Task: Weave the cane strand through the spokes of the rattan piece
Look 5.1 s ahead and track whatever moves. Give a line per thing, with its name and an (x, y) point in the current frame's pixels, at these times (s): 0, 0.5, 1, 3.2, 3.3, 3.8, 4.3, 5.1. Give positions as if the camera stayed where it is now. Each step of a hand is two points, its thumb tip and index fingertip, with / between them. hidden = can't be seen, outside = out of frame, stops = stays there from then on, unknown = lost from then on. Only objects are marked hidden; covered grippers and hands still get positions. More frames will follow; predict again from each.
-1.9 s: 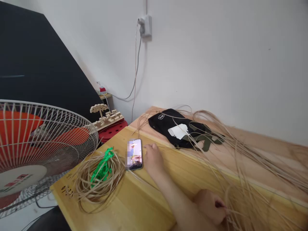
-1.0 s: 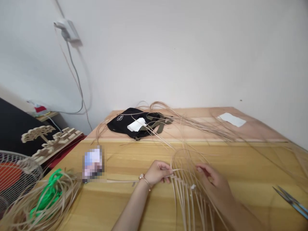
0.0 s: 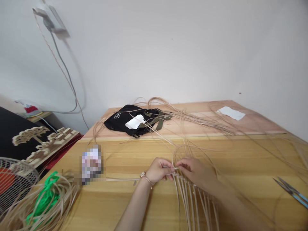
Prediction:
woven rattan piece with spokes: (192, 194) (191, 196) (191, 195) (179, 183) (180, 186) (192, 177) (193, 169) (190, 170)
long cane strand: (131, 180) (131, 179) (131, 179) hidden (129, 182) (129, 181) (132, 182) (125, 177)
left hand: (178, 170)/(176, 172) (172, 169)/(175, 171) (171, 171)/(174, 170) unknown
right hand: (180, 167)/(176, 169) (177, 167)/(175, 171) (179, 163)/(176, 166) (176, 162)/(173, 161) (173, 171)/(170, 170) (162, 173)/(161, 179) (167, 179)/(166, 185) (161, 178)/(159, 180)

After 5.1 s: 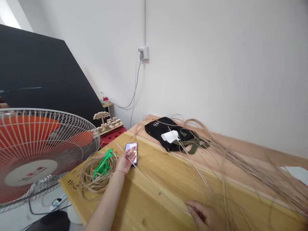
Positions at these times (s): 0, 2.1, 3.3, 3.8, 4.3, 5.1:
woven rattan piece with spokes: (226, 219) (221, 224) outside outside outside outside
long cane strand: (154, 182) (146, 188) (153, 184) (155, 183) (152, 181) (151, 181)
left hand: (127, 152)/(129, 150) (122, 147)/(116, 143) (121, 147)/(118, 144) (118, 144)/(115, 145) (118, 145)/(116, 143) (114, 145)/(112, 144)
right hand: (189, 206)/(183, 206) (178, 218)/(171, 217) (193, 216)/(194, 229) (205, 224)/(206, 227) (201, 227)/(198, 222) (201, 227)/(203, 227)

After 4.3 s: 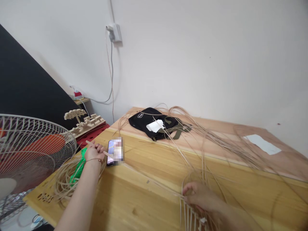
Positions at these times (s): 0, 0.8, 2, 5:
woven rattan piece with spokes: (196, 217) (191, 213) (190, 209) (185, 220)
left hand: (97, 143)/(94, 142) (92, 144)/(89, 144) (94, 139)/(90, 141) (82, 136)/(88, 134)
right hand: (186, 200)/(183, 196) (185, 201)/(187, 200) (187, 200)/(188, 200) (176, 201)/(180, 199)

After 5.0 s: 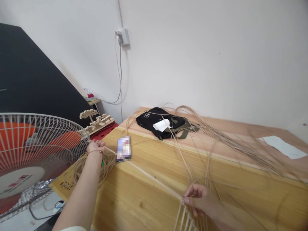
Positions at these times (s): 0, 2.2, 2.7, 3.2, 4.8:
woven rattan piece with spokes: (191, 218) (196, 230) (208, 228) (215, 211) hidden
long cane strand: (142, 171) (144, 176) (146, 183) (154, 179) hidden
right hand: (182, 198)/(186, 197) (190, 199)/(193, 199) (194, 195)/(196, 193) (202, 187)/(204, 183) unknown

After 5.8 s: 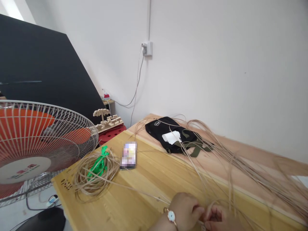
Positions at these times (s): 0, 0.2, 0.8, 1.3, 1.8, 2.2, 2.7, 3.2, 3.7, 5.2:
woven rattan piece with spokes: (214, 223) (211, 226) (210, 230) outside outside outside outside outside outside (219, 222)
long cane strand: (147, 195) (146, 196) (145, 196) (145, 193) (146, 195) (146, 196) (143, 197) (141, 198) (133, 197) (136, 197)
left hand: (202, 210)/(200, 214) (203, 213)/(200, 217) (210, 230)/(202, 224) (208, 228)/(203, 223) (206, 227)/(203, 223) (204, 226)/(203, 223) (201, 220)/(203, 219) (200, 219)/(203, 218) (200, 220)/(201, 226) (208, 227)/(205, 226)
right hand: (203, 223)/(207, 222) (202, 222)/(207, 221) (200, 221)/(205, 221) (201, 220)/(205, 221) (202, 220)/(205, 221) (203, 224)/(205, 222) (201, 219)/(205, 216) (203, 220)/(204, 214) (202, 219)/(203, 213) (125, 163)/(130, 156)

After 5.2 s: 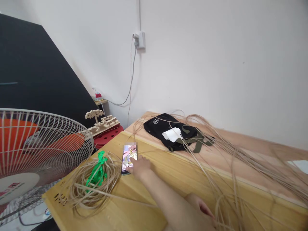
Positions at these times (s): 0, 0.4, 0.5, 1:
woven rattan piece with spokes: (231, 219) outside outside outside
left hand: (220, 226)/(217, 224) (218, 223)/(216, 219) (218, 224)/(217, 220) outside/(218, 230)
right hand: (126, 168)/(131, 159) (204, 188)/(199, 181) (232, 213)/(226, 206) outside

